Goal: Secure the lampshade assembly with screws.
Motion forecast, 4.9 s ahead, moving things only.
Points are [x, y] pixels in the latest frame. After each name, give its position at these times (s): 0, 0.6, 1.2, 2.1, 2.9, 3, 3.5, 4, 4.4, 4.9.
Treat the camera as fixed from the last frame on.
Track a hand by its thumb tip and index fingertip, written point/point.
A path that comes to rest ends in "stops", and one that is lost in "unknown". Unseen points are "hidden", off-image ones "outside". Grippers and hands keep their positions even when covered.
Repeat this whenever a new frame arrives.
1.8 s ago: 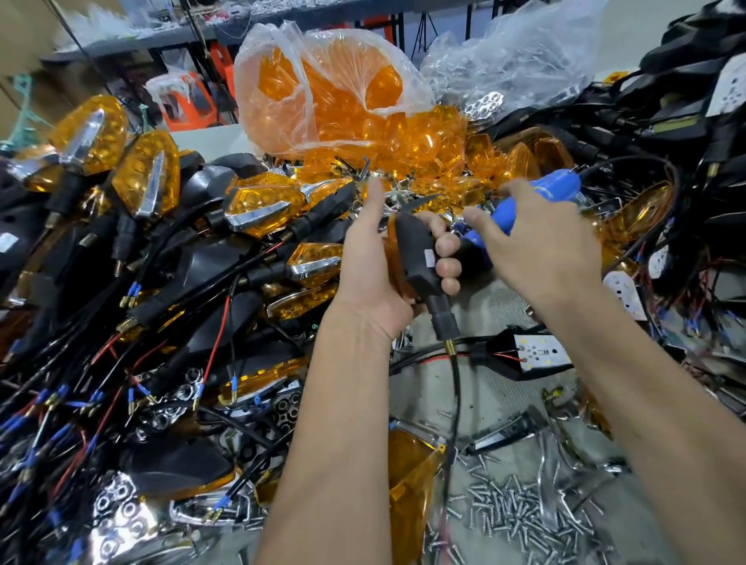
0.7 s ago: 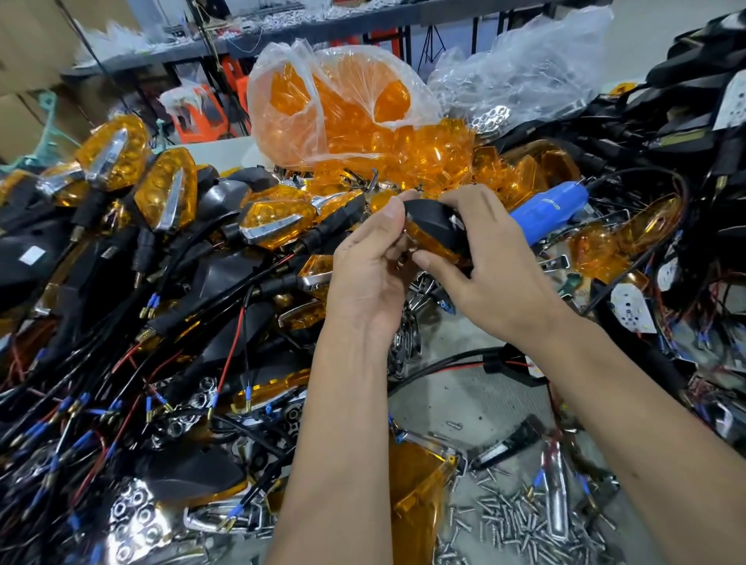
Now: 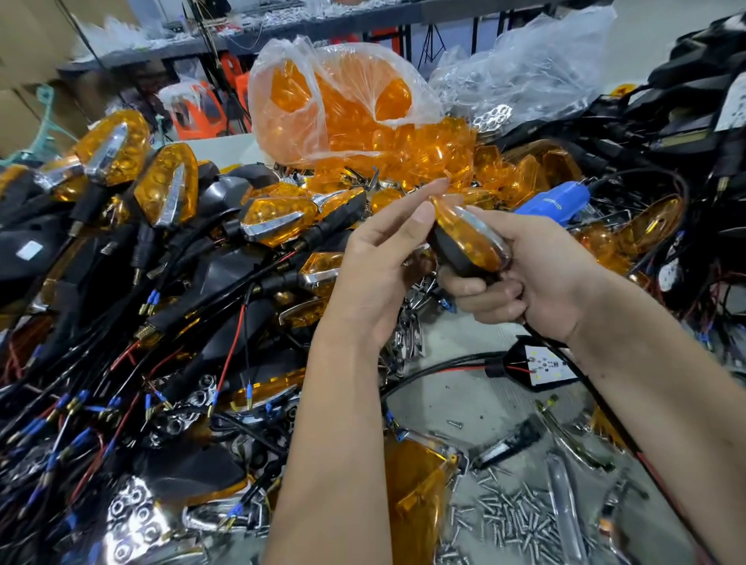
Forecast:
assembled black and amber turn signal: [466, 239] [456, 242] [450, 237] [472, 265] [396, 248] [376, 250] [390, 263] [402, 273] [402, 274] [427, 280]
left hand: [426, 207]/[445, 189] [425, 219]/[434, 205] [418, 218]/[423, 226] [440, 231]/[460, 231] [393, 206]/[407, 206] [373, 211]/[381, 217] [391, 195]/[404, 232] [417, 228]/[415, 245] [417, 231]/[415, 245] [421, 207]/[452, 252]
right hand: [456, 213]/[455, 251] [442, 215]/[448, 228] [422, 240]/[458, 238] [464, 231]/[452, 282] [469, 233]/[487, 261] [488, 321]/[499, 323] [505, 350]/[508, 346] [496, 355]/[504, 351] [499, 352]/[503, 358] [471, 225]/[461, 223]

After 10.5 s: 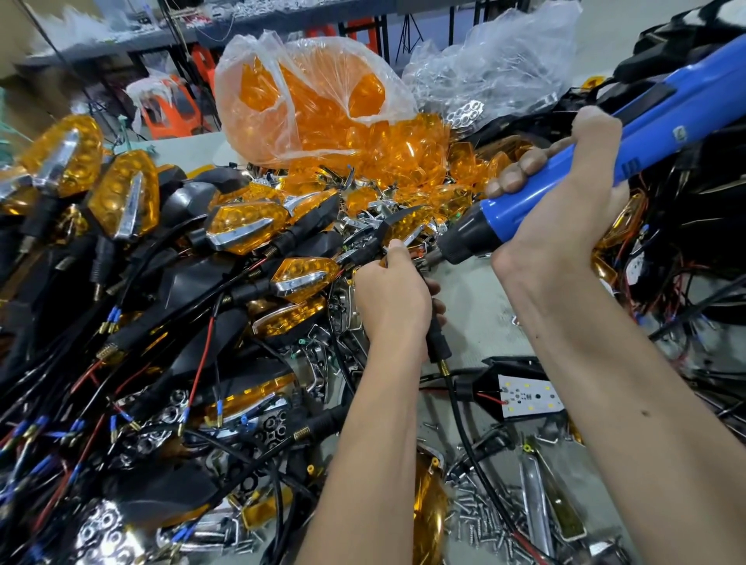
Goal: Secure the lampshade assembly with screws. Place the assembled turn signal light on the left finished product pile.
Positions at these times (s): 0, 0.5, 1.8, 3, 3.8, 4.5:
assembled black and amber turn signal: hidden hidden hidden [449, 182] [261, 132] [225, 192]

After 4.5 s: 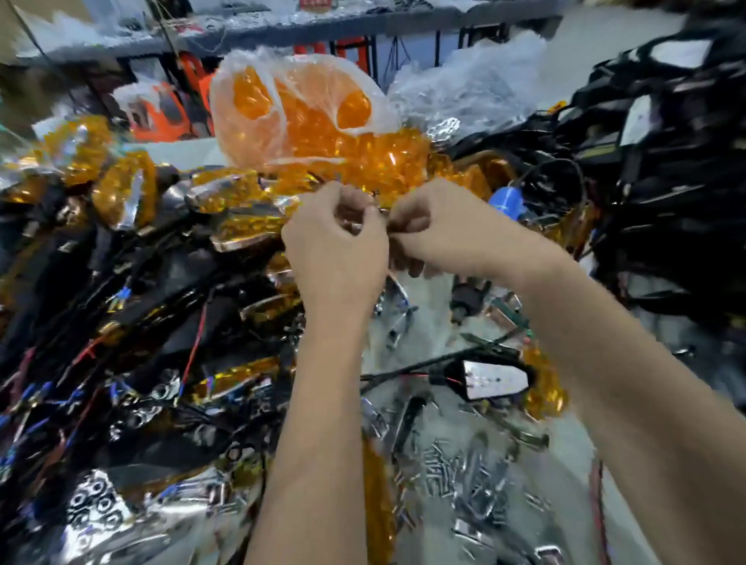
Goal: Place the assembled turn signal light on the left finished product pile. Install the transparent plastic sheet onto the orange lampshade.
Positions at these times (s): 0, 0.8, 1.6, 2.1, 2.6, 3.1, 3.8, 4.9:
orange lampshade lens: [377, 501] [377, 501] [403, 372] [404, 264] [397, 261] [404, 243] [402, 238] [400, 246]
shiny transparent plastic strip: [407, 424] [407, 424] [407, 424] [407, 424] [437, 378] [435, 232] [415, 234] [411, 246]
left hand: [364, 209]/[370, 207] [413, 177]/[421, 175] [365, 219]/[377, 223] [396, 241]/[396, 248] [386, 243]/[391, 243] [388, 264]/[386, 239] [403, 259]/[395, 229] [396, 246]/[394, 234]
right hand: [382, 243]/[392, 253] [424, 390]/[423, 354] [416, 390]/[408, 356] [412, 275]/[436, 263] [432, 396]/[448, 363] [434, 223]/[426, 192] [418, 224]/[435, 213] [407, 244]/[423, 230]

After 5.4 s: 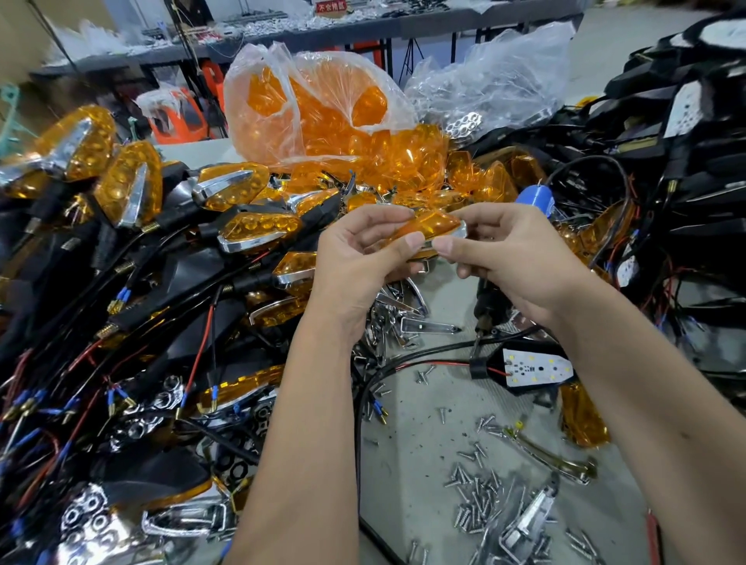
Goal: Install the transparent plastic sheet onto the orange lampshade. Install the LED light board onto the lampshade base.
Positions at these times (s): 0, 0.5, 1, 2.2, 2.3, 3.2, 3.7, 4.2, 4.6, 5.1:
orange lampshade lens: [424, 232] [423, 231] [438, 216] [466, 305] [470, 304] [465, 297] stops
black lamp base with cable: hidden hidden hidden hidden hidden [718, 244] [528, 212] [388, 240] [437, 269] [453, 247]
white LED board with yellow back: hidden hidden hidden hidden hidden hidden hidden [383, 225] [439, 256] [457, 241]
left hand: [419, 242]/[409, 219] [426, 244]/[418, 212] [411, 211]/[411, 228] [452, 287]/[442, 290] [450, 286]/[440, 288] [686, 229]/[673, 249] [503, 201]/[517, 210] [383, 218]/[399, 229] [423, 195]/[434, 243] [452, 267]/[468, 253]
right hand: [435, 246]/[434, 229] [437, 244]/[446, 233] [439, 239]/[456, 230] [467, 264]/[465, 257] [473, 264]/[471, 258] [705, 252]/[705, 228] [552, 225]/[533, 211] [476, 309]/[481, 328] [442, 233]/[445, 223] [461, 222]/[470, 200]

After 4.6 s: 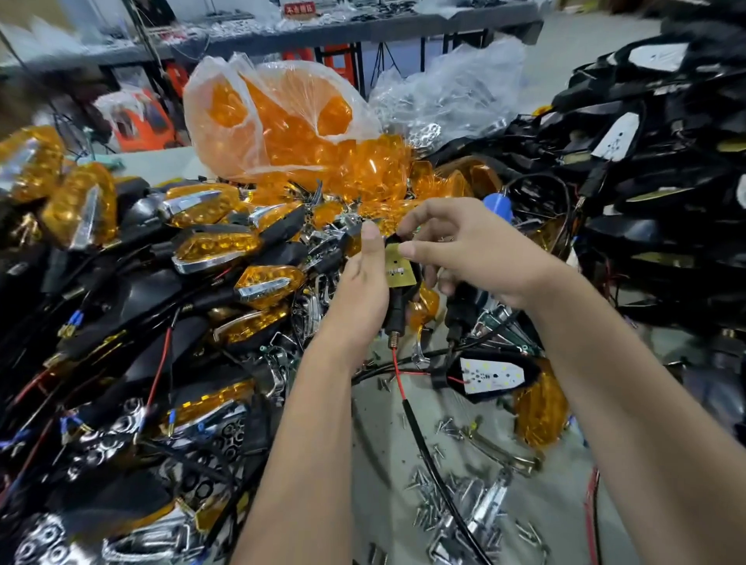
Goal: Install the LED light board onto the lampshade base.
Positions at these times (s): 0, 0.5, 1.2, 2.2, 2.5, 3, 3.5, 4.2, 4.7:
black lamp base with cable: [397, 280] [412, 257] [407, 247] [414, 260] stops
white LED board with yellow back: [399, 267] [415, 251] [421, 249] [415, 255] [411, 250] stops
left hand: [377, 211]/[396, 253] [411, 277]/[427, 263] [419, 274]/[420, 259] [409, 278]/[419, 246] [408, 261]/[414, 245] [413, 250]/[413, 237] [411, 245]/[402, 235] [412, 247]/[400, 238] [417, 248]/[405, 240]
right hand: [400, 246]/[403, 235] [419, 233]/[426, 212] [404, 239]/[432, 243] [414, 240]/[415, 231] [413, 239]/[420, 186] [420, 229]/[422, 219] [416, 219]/[414, 218] stops

